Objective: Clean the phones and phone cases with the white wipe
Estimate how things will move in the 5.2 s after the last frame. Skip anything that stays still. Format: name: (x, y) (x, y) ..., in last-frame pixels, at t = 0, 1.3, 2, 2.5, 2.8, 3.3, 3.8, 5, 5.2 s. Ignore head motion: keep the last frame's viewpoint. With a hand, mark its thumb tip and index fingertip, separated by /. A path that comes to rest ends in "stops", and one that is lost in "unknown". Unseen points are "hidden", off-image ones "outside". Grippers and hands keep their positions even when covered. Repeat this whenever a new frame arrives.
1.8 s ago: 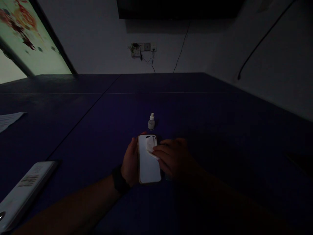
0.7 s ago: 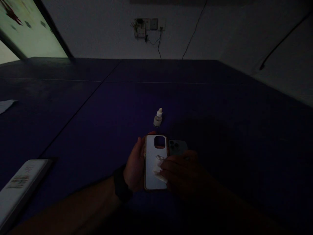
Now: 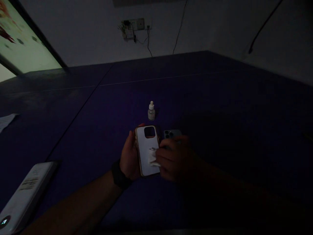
patterned phone case with white interior: (148, 151) (141, 148) (147, 164) (147, 162) (147, 161) (145, 161) (145, 163) (157, 163) (158, 164)
white wipe: (154, 157) (152, 159) (158, 150) (154, 157) (154, 154) (154, 161) (153, 167) (162, 139) (162, 145)
left hand: (132, 130)/(145, 125) (124, 132)/(132, 122) (142, 140)/(149, 131) (142, 137)/(150, 132) (145, 136)/(153, 133) (146, 137)/(153, 134) (147, 138)/(155, 135) (167, 192)/(148, 134) (172, 189)/(151, 141)
right hand: (156, 165)/(158, 165) (153, 164)/(155, 166) (161, 156)/(154, 157) (155, 165)/(155, 165) (154, 159)/(155, 161) (153, 168)/(154, 168) (153, 171)/(153, 172) (163, 148)/(157, 143) (161, 158)/(153, 149)

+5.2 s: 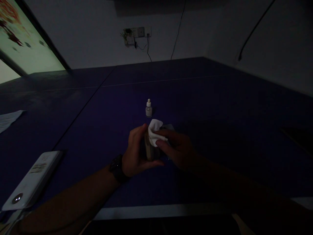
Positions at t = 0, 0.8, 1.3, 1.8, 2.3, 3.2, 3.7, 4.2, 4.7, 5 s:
patterned phone case with white interior: (152, 146) (153, 145) (153, 147) (150, 146) (150, 146) (148, 143) (146, 139) (139, 137) (145, 148) (145, 151)
white wipe: (156, 133) (160, 143) (159, 148) (159, 148) (157, 146) (155, 136) (154, 142) (152, 141) (161, 128) (161, 121)
left hand: (163, 169)/(146, 126) (163, 165)/(145, 127) (162, 173)/(145, 129) (162, 172)/(145, 129) (160, 172)/(143, 129) (160, 166)/(144, 125) (158, 160)/(139, 120) (152, 155)/(135, 121) (144, 129)/(144, 125) (146, 131)/(145, 128)
right hand: (155, 143)/(149, 136) (163, 153)/(160, 152) (160, 157)/(156, 159) (161, 157)/(155, 159) (159, 154)/(159, 154) (157, 143)/(158, 145) (159, 152)/(159, 151) (158, 149)/(157, 148) (165, 131)/(161, 131) (167, 125)/(163, 122)

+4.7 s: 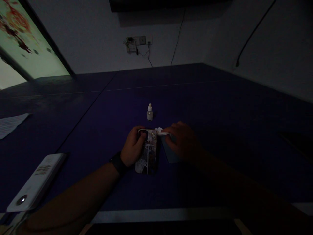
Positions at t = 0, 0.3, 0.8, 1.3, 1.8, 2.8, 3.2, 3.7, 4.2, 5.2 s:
white wipe: (161, 131) (162, 125) (152, 140) (151, 144) (153, 146) (153, 173) (145, 170) (146, 165) (148, 162) (154, 172)
left hand: (145, 132)/(146, 129) (148, 134)/(146, 131) (141, 178)/(148, 126) (144, 182)/(147, 132) (143, 183)/(146, 132) (140, 186)/(147, 134) (140, 185)/(145, 133) (141, 183)/(146, 133) (143, 182)/(148, 134) (144, 181)/(145, 133)
right hand: (165, 135)/(162, 134) (168, 128)/(164, 126) (156, 147)/(148, 144) (156, 155)/(147, 148) (158, 154)/(149, 149) (163, 200)/(145, 173) (154, 200)/(137, 167) (149, 190)/(136, 164) (154, 193)/(141, 162) (165, 196)/(147, 173)

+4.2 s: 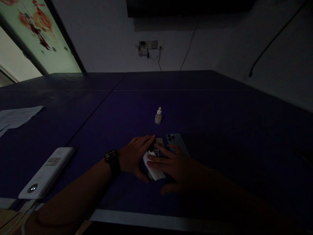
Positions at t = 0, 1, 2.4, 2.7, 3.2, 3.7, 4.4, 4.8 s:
white wipe: (154, 166) (159, 177) (153, 144) (152, 142) (155, 144) (155, 140) (154, 138) (154, 135)
left hand: (146, 186)/(155, 137) (148, 184)/(152, 136) (148, 183)/(153, 137) (148, 183)/(153, 137) (148, 183)/(153, 138) (148, 181)/(147, 128) (150, 191)/(148, 127) (149, 190)/(144, 126)
right hand: (160, 199)/(147, 165) (171, 203)/(153, 177) (149, 163)/(148, 141) (147, 161)/(149, 139) (155, 151)/(149, 147) (156, 148)/(148, 140) (160, 145)/(148, 139) (160, 146)/(147, 140)

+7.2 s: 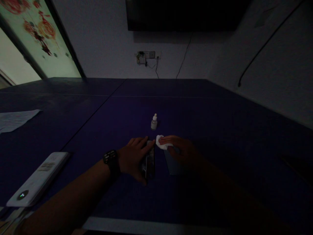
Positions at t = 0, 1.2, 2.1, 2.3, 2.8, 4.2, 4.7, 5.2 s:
patterned phone case with white interior: (148, 162) (145, 159) (146, 159) (147, 163) (151, 166) (154, 149) (151, 160) (151, 161)
white wipe: (162, 142) (147, 167) (151, 170) (151, 144) (161, 151) (175, 131) (162, 154) (164, 158)
left hand: (145, 190)/(157, 142) (142, 192)/(142, 132) (143, 192)/(146, 134) (145, 192)/(153, 138) (150, 193)/(158, 144) (158, 170)/(157, 136) (161, 179)/(162, 144) (163, 179)/(164, 144)
right hand: (167, 147)/(158, 144) (156, 175)/(139, 169) (159, 179)/(145, 171) (158, 154)/(148, 147) (167, 153)/(157, 153) (181, 132)/(170, 131) (171, 167)/(155, 159) (172, 165)/(157, 159)

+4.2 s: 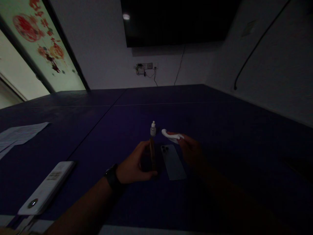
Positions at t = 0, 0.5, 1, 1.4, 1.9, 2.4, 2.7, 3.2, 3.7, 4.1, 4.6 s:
patterned phone case with white interior: (152, 155) (150, 166) (150, 167) (152, 167) (151, 161) (148, 163) (147, 165) (146, 165) (150, 156) (152, 159) (145, 159)
white wipe: (172, 136) (158, 159) (160, 162) (163, 160) (175, 140) (171, 141) (172, 141) (173, 142) (176, 136) (159, 144) (151, 154)
left hand: (157, 175)/(155, 143) (160, 184)/(160, 150) (162, 184)/(162, 150) (163, 183)/(162, 149) (158, 173)/(147, 143) (160, 163)/(144, 143) (143, 155)/(156, 150) (146, 164)/(157, 166) (145, 173)/(160, 146) (144, 176)/(160, 158) (143, 179)/(153, 164)
right hand: (177, 138)/(167, 137) (167, 171)/(151, 164) (168, 169)/(153, 163) (171, 168)/(156, 165) (181, 140)/(171, 144) (173, 140)/(166, 145) (174, 139)/(168, 144) (173, 139)/(170, 145) (178, 133)/(171, 136) (163, 156)/(150, 148) (158, 164)/(145, 154)

